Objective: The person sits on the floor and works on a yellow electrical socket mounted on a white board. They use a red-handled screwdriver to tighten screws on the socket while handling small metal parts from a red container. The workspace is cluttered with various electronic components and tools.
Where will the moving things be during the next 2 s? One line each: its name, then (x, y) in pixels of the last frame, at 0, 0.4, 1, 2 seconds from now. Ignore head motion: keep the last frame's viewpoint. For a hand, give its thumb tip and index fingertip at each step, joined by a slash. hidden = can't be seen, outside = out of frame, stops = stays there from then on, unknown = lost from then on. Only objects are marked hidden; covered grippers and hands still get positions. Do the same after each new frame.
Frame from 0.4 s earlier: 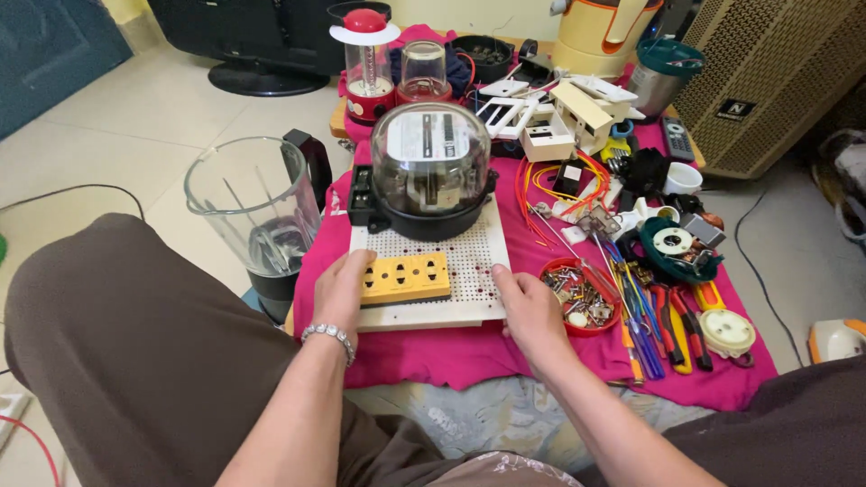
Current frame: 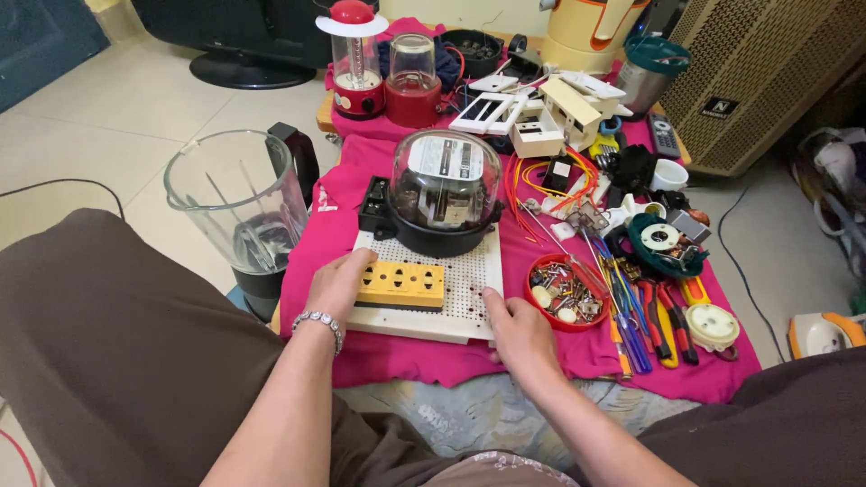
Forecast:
left hand: (384, 256)/(367, 256) (382, 268)/(365, 266) (460, 328)/(453, 272) (520, 332)/(520, 313)
right hand: (484, 298)/(487, 325) (492, 297)/(508, 324) (518, 336)/(530, 347) (532, 336)/(535, 349)

